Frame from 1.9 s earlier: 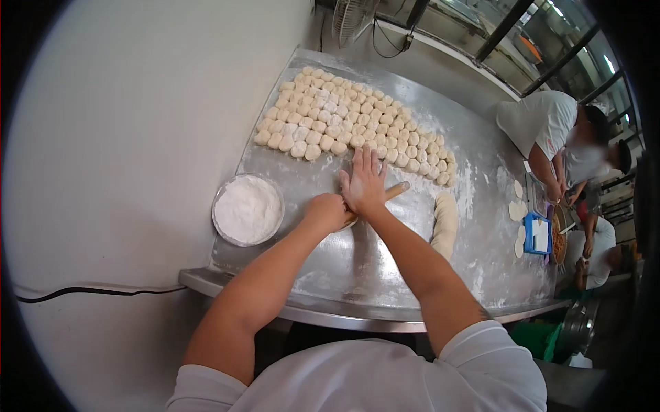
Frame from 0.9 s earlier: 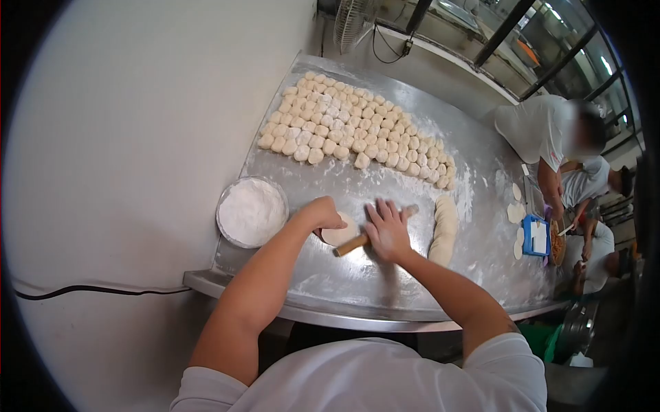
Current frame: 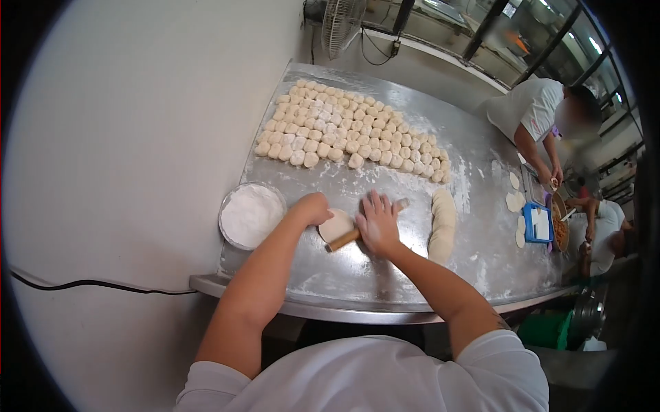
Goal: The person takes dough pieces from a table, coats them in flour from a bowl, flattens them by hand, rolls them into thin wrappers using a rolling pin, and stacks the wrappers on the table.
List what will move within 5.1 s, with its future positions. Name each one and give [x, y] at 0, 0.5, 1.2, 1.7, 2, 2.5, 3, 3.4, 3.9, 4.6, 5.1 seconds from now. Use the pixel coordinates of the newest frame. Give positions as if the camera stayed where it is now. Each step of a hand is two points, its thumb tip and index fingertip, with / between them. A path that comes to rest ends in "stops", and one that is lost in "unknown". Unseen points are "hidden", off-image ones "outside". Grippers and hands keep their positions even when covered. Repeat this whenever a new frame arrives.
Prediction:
wooden rolling pin: [368, 226] [367, 283] [383, 277] [376, 277] [373, 276] [372, 277] [367, 277] [379, 252] [378, 238] [376, 234] [373, 233]
dough piece: [335, 226] [364, 228] [444, 254] stops
dough piece: [356, 161] [356, 161] [356, 161] [356, 161] [357, 161] [342, 200] [338, 204] [340, 207] [342, 230] [341, 229] [340, 222]
left hand: [331, 219]/[324, 214] [370, 227]/[366, 218] [444, 252]/[435, 235] [428, 207]/[421, 196] [363, 169]/[360, 156] [339, 208]/[344, 196] [352, 192]/[342, 196] [349, 200]/[339, 193] [348, 229]/[345, 223] [345, 224]/[334, 230] [340, 216]/[329, 224]
right hand: [357, 219]/[366, 198] [365, 286]/[359, 282] [373, 282]/[359, 277] [373, 280]/[367, 277] [374, 280]/[370, 278] [371, 283]/[371, 278] [368, 284]/[369, 276] [379, 258]/[379, 247] [366, 240]/[368, 214] [369, 228]/[372, 206] [368, 228]/[370, 208]

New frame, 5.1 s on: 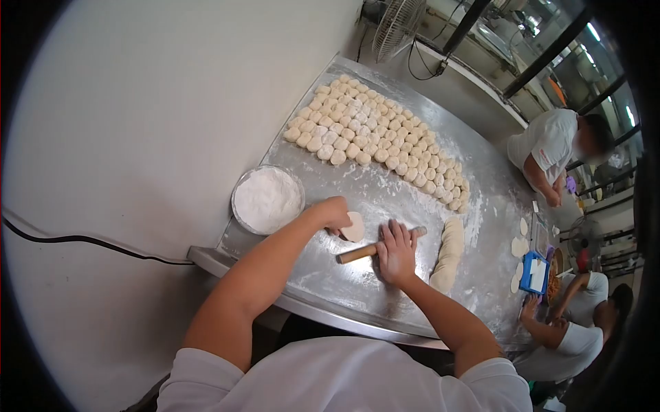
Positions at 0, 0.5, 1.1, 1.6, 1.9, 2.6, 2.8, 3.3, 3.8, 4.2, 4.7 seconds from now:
wooden rolling pin: [383, 245] [377, 235] [376, 238] [367, 224] [372, 235] [366, 217] [367, 229] [365, 220] [368, 233] [378, 255] [362, 222]
dough piece: [352, 227] [350, 223] [349, 225] [342, 220] [342, 226] [340, 224] [340, 222] [333, 225] [340, 233] [343, 234] [334, 233]
left hand: [354, 221]/[341, 225] [349, 213]/[337, 216] [347, 216]/[336, 217] [346, 213]/[334, 211] [343, 221]/[332, 223] [345, 218]/[331, 214] [346, 213]/[337, 211] [344, 221]/[336, 216] [348, 227]/[336, 224] [352, 229]/[347, 221] [347, 221]/[332, 217]
right hand: [379, 239]/[385, 220] [371, 226]/[379, 206] [369, 232]/[377, 211] [359, 208]/[371, 186] [363, 226]/[371, 204] [353, 185]/[368, 165] [362, 209]/[374, 191] [356, 196]/[371, 176] [359, 209]/[370, 186] [378, 252]/[383, 233] [355, 191]/[370, 174]

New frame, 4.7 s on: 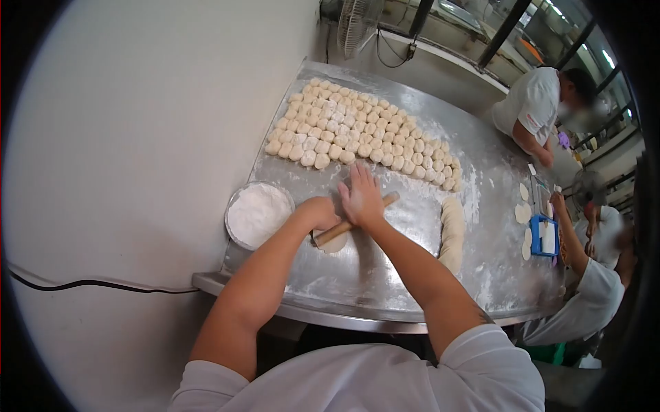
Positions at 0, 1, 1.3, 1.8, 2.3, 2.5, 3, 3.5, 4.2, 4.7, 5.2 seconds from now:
wooden rolling pin: [357, 219] [378, 258] [363, 233] [372, 247] [360, 294] [371, 293] [385, 288] [379, 282] [378, 282] [371, 286] [372, 284]
dough piece: [331, 236] [342, 233] [336, 234] [338, 235] [400, 253] [442, 277] [451, 265] stops
dough piece: [348, 157] [348, 157] [348, 157] [348, 157] [348, 157] [348, 157] [348, 157] [343, 154] [332, 174] [283, 200] [352, 231]
left hand: [342, 222]/[327, 221] [340, 227]/[331, 226] [333, 225]/[321, 226] [334, 227]/[324, 223] [402, 254]/[403, 244] [443, 279]/[447, 269] [462, 253]/[457, 239] [351, 166]/[354, 154] [332, 171]/[333, 168] [292, 211]/[287, 194] [363, 222]/[357, 219]
right hand: [344, 191]/[355, 171] [381, 259]/[389, 236] [352, 208]/[368, 185] [372, 246]/[376, 224] [366, 299]/[363, 296] [368, 293]/[364, 288] [381, 288]/[374, 279] [384, 287]/[379, 287] [379, 290]/[383, 285] [374, 293]/[380, 288] [374, 293]/[380, 287]

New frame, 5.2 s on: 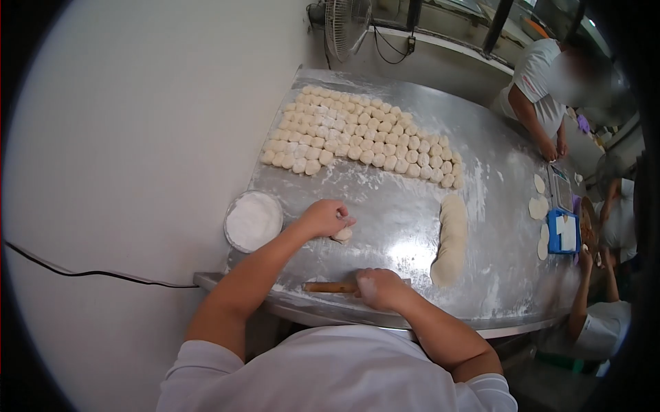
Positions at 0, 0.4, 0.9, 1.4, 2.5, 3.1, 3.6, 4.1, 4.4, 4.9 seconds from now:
wooden rolling pin: [357, 286] [360, 285] [376, 250] [371, 222] [368, 236] [364, 237] [367, 243] [365, 244] [348, 210] [369, 259]
dough piece: [341, 234] [349, 231] [344, 236] [346, 236] [345, 235] [338, 232] [342, 228] [341, 226] [334, 225] [335, 215]
left hand: [350, 225]/[345, 222] [371, 215]/[364, 215] [349, 241]/[349, 230] [346, 228]/[340, 225] [336, 233]/[327, 234] [327, 228]/[320, 232] [332, 227]/[324, 229] [330, 220]/[323, 222] [325, 216]/[315, 214] [332, 216]/[329, 211]
right hand: [358, 296]/[366, 289] [364, 291]/[365, 287] [384, 253]/[385, 243] [355, 202]/[366, 175] [358, 225]/[365, 201] [355, 229]/[362, 205] [361, 240]/[366, 218] [360, 243]/[364, 220] [327, 184]/[339, 160] [366, 272]/[368, 262]

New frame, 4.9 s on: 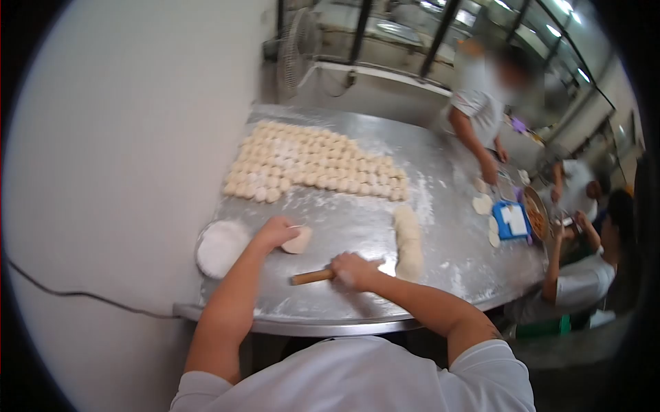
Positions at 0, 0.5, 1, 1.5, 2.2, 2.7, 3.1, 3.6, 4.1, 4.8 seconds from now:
wooden rolling pin: [338, 271] [340, 305] [338, 281] [335, 289] [334, 288] [336, 292] [338, 287] [346, 264] [328, 232] [338, 252]
dough piece: [297, 239] [455, 242] [489, 232] stops
dough piece: [273, 195] [273, 195] [273, 195] [274, 191] [234, 238] [305, 250] [309, 245] [314, 257] stops
left hand: [298, 236]/[294, 233] [437, 241]/[433, 237] [305, 225]/[298, 222] [275, 200]/[276, 190] [241, 243]/[237, 233] [310, 247]/[302, 242] [324, 227]/[314, 229] [317, 258]/[312, 249] [310, 238]/[304, 238] [311, 243]/[304, 245]
right hand: [338, 282]/[337, 273] [330, 314]/[325, 308] [338, 292]/[340, 285] [335, 295]/[340, 290] [336, 295]/[339, 290] [337, 301]/[339, 293] [339, 297]/[342, 287] [345, 273]/[342, 257] [311, 213]/[317, 190] [330, 248]/[332, 227]

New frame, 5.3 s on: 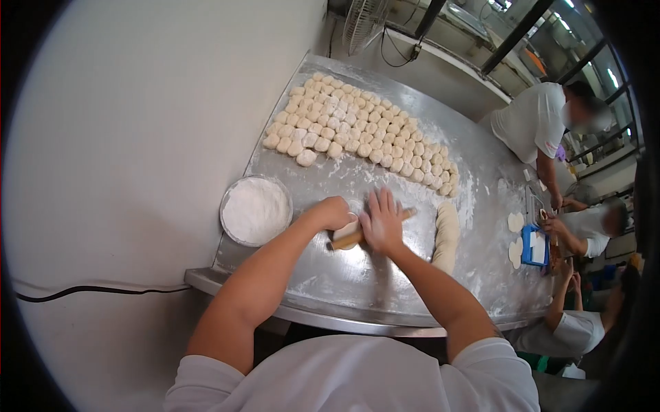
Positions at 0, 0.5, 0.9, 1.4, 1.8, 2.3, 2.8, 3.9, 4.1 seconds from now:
wooden rolling pin: [373, 230] [365, 215] [367, 222] [382, 250] [365, 216] [383, 261] [362, 300] [380, 278] [380, 277]
dough piece: [346, 232] [345, 227] [344, 228] [357, 229] [344, 232] [346, 226] [425, 255] [519, 252] [519, 252]
dough piece: [306, 158] [306, 158] [306, 158] [306, 158] [306, 158] [306, 158] [306, 158] [311, 157] [318, 169]
left hand: [355, 219]/[341, 221] [343, 218]/[330, 212] [333, 221]/[328, 217] [353, 228]/[346, 225] [340, 218]/[327, 217] [349, 227]/[345, 223] [454, 260]/[449, 255] [310, 168]/[314, 153] [318, 180]/[324, 165]
right hand: [364, 217]/[373, 194] [351, 185]/[364, 163] [354, 200]/[368, 178] [382, 254]/[387, 235] [350, 182]/[367, 161] [383, 266]/[381, 258] [370, 311]/[361, 305] [381, 288]/[379, 276] [383, 286]/[380, 275]

